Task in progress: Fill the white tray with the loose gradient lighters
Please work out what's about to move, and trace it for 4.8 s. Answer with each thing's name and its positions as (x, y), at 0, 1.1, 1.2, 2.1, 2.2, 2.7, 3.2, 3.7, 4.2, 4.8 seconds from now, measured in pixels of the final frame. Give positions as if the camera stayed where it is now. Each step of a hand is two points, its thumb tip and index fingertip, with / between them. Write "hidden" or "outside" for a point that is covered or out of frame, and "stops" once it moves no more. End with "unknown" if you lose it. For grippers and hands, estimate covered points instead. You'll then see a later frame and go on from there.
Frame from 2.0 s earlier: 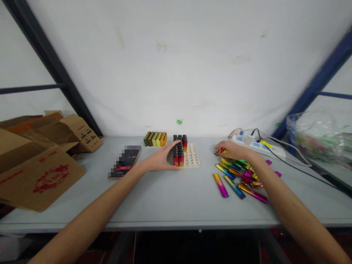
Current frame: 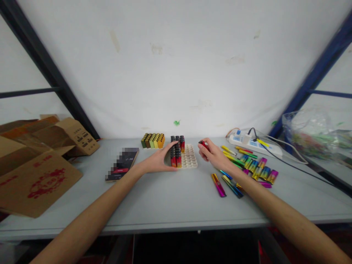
red and gold lighter: (205, 144) (183, 149) (183, 148) (183, 148) (183, 148) (183, 148) (183, 148) (183, 148) (183, 148) hidden
yellow-gold lighter: (228, 150) (228, 150) (228, 150) (227, 148) (225, 144) (203, 139) (196, 146) (199, 150) (190, 155) (184, 152)
right hand: (198, 146)/(199, 150) (182, 147)/(183, 146) (181, 148)/(183, 146) (228, 150)/(230, 150) (225, 146)/(226, 145) (204, 137)/(203, 134) (194, 145)/(196, 150) (194, 149)/(200, 157) (188, 152)/(188, 152) (183, 151)/(183, 151)

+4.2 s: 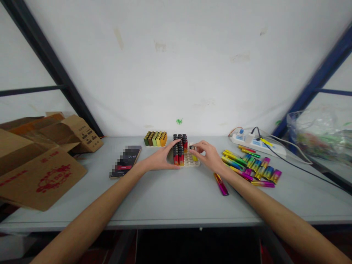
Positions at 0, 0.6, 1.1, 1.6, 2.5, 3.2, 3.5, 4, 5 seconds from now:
yellow-gold lighter: (194, 153) (187, 150) (186, 149) (186, 149) (186, 149) (186, 149) (186, 149) (186, 149) hidden
yellow-gold lighter: (231, 154) (231, 154) (231, 154) (231, 152) (206, 137) (197, 154) (203, 150) (200, 155) (191, 150)
right hand: (190, 150)/(191, 150) (186, 150)/(185, 149) (188, 148)/(191, 148) (228, 154)/(229, 152) (206, 137)/(200, 135) (193, 147)/(192, 155) (197, 142)/(194, 149) (196, 146)/(201, 158) (189, 146)/(190, 146)

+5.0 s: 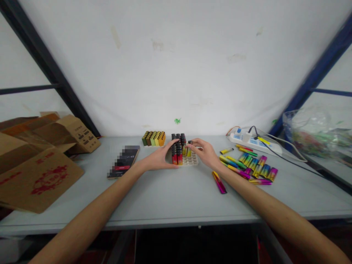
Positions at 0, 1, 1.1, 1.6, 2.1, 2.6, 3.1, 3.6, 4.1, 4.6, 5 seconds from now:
yellow-gold lighter: (227, 151) hidden hidden (223, 148) (214, 137) (203, 146) (199, 151) (191, 153) (187, 154) (186, 154) (185, 154)
right hand: (187, 145)/(188, 145) (200, 146)/(199, 146) (214, 146)/(211, 147) (225, 150)/(226, 149) (214, 131)/(210, 135) (199, 139)/(204, 151) (197, 143)/(200, 154) (190, 148)/(190, 152) (187, 150)/(188, 152) (185, 154)/(186, 153) (190, 151)/(194, 151)

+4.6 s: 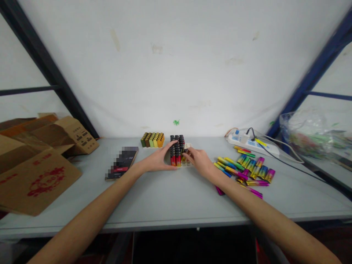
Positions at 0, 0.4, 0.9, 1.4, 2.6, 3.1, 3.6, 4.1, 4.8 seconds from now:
blue and gold lighter: (224, 161) (224, 160) (224, 160) (213, 141) (185, 157) (184, 158) (184, 158) (184, 158) hidden
green and gold lighter: hidden hidden hidden hidden hidden hidden (225, 164) (204, 144) (188, 159)
right hand: (184, 155)/(185, 155) (189, 153)/(192, 152) (224, 162)/(225, 160) (210, 142)/(207, 140) (184, 160)/(185, 158) (197, 160)/(197, 159) (229, 165)/(227, 165) (204, 144)/(201, 143) (187, 158)/(191, 162)

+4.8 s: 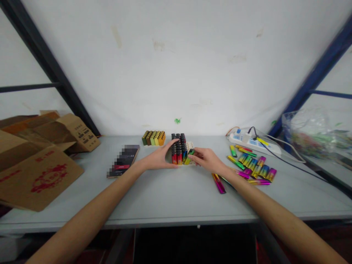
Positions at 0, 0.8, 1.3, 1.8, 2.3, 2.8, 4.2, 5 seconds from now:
green and gold lighter: hidden hidden hidden hidden (206, 144) (192, 135) (188, 139) (188, 139)
right hand: (188, 156)/(193, 160) (186, 160)/(187, 159) (214, 156)/(215, 155) unknown

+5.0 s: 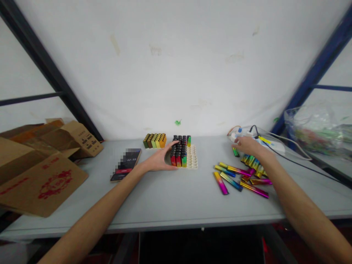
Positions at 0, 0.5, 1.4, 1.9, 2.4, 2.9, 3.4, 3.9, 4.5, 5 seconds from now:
green and gold lighter: (235, 151) (220, 148) (203, 150) (191, 141) (190, 142) stops
red and gold lighter: hidden hidden (245, 149) (245, 149) (245, 149) (245, 149) (241, 149) (238, 148) (217, 143) (207, 148)
right hand: (232, 146)/(235, 145) (216, 145)/(215, 145) (199, 151)/(202, 148) (192, 140)/(188, 135) (192, 141)/(187, 137) (191, 144)/(184, 139) (230, 144)/(228, 141) (236, 151)/(232, 147) (212, 144)/(211, 148) (202, 147)/(204, 146)

